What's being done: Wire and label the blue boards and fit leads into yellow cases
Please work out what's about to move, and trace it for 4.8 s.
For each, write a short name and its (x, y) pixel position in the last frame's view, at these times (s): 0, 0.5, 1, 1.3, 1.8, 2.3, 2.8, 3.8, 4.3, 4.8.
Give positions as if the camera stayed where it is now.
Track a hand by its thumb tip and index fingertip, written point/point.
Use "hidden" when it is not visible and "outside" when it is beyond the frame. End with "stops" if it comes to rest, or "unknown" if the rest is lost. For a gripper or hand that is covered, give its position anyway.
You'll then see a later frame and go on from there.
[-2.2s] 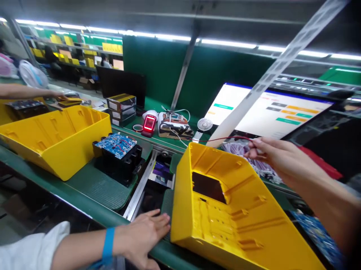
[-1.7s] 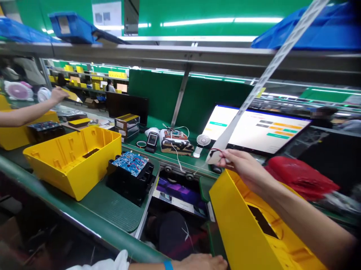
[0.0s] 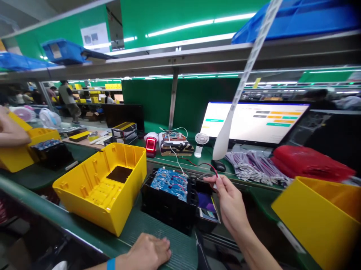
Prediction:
yellow plastic case: (106, 184) (125, 194) (144, 204) (141, 196) stops
blue circuit board on black base: (170, 194) (194, 200) (216, 206) (207, 197) (209, 192) (209, 193) (211, 196) (200, 189) hidden hidden
red and black lead with white plugs: (210, 170) (228, 179) (224, 177) (207, 162) (195, 167) (194, 170) stops
green conveyor pallet: (152, 229) (176, 239) (199, 249) (205, 251) (218, 255) (234, 260) stops
right hand: (215, 176)/(210, 180) (230, 180)/(232, 184) (230, 178)/(231, 184) (208, 166)/(210, 170) (196, 169)/(200, 173) (194, 172)/(199, 176) (196, 173)/(200, 176) (207, 209)/(206, 208) unknown

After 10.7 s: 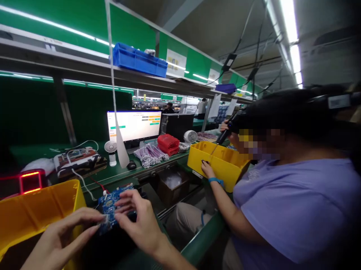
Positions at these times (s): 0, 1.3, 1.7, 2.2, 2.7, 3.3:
right hand: (119, 212)/(122, 196) (144, 211)/(146, 214) (143, 216)/(145, 218) (143, 211)/(154, 212) (105, 224)/(104, 217) (100, 187)/(108, 186)

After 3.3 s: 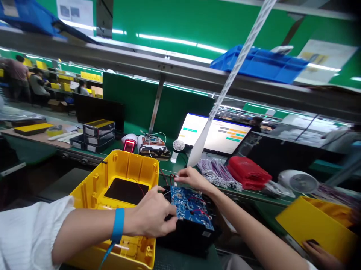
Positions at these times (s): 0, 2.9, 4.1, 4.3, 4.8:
blue circuit board on black base: (191, 212) (223, 217) stops
left hand: (175, 219)/(167, 222) (119, 178)/(120, 170) (154, 187)/(151, 184) (155, 192)/(157, 193) (154, 207)/(156, 202)
right hand: (175, 179)/(180, 182) (168, 188)/(171, 197) (171, 189)/(172, 197) (174, 190)/(176, 199) (177, 192)/(177, 198)

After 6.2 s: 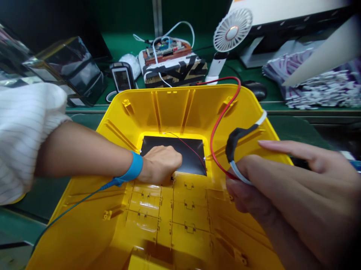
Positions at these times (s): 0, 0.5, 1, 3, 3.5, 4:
left hand: (170, 180)/(168, 175) (168, 173)/(170, 166) (168, 167)/(172, 164) (166, 177)/(166, 170) (180, 170)/(165, 160) (56, 268)/(75, 243)
right hand: (236, 184)/(259, 214) (231, 186)/(265, 212) (226, 183)/(255, 208) (237, 187)/(215, 182) (231, 174)/(233, 191) (230, 184)/(240, 202)

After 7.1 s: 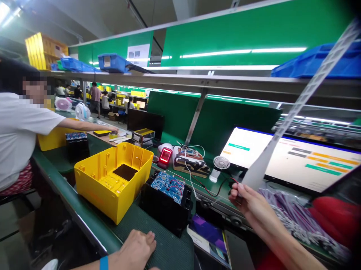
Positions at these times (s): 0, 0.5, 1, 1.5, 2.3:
yellow plastic case: (115, 178) (126, 187) (140, 199) stops
blue circuit board on black base: (168, 195) (187, 210) (217, 234) (218, 240) (218, 240)
red and black lead with white plugs: (227, 181) (216, 189) (215, 191) (215, 193) (199, 186)
green conveyor pallet: (147, 229) (171, 253) outside outside outside
right hand: (233, 183)/(234, 187) (222, 187)/(221, 192) unknown

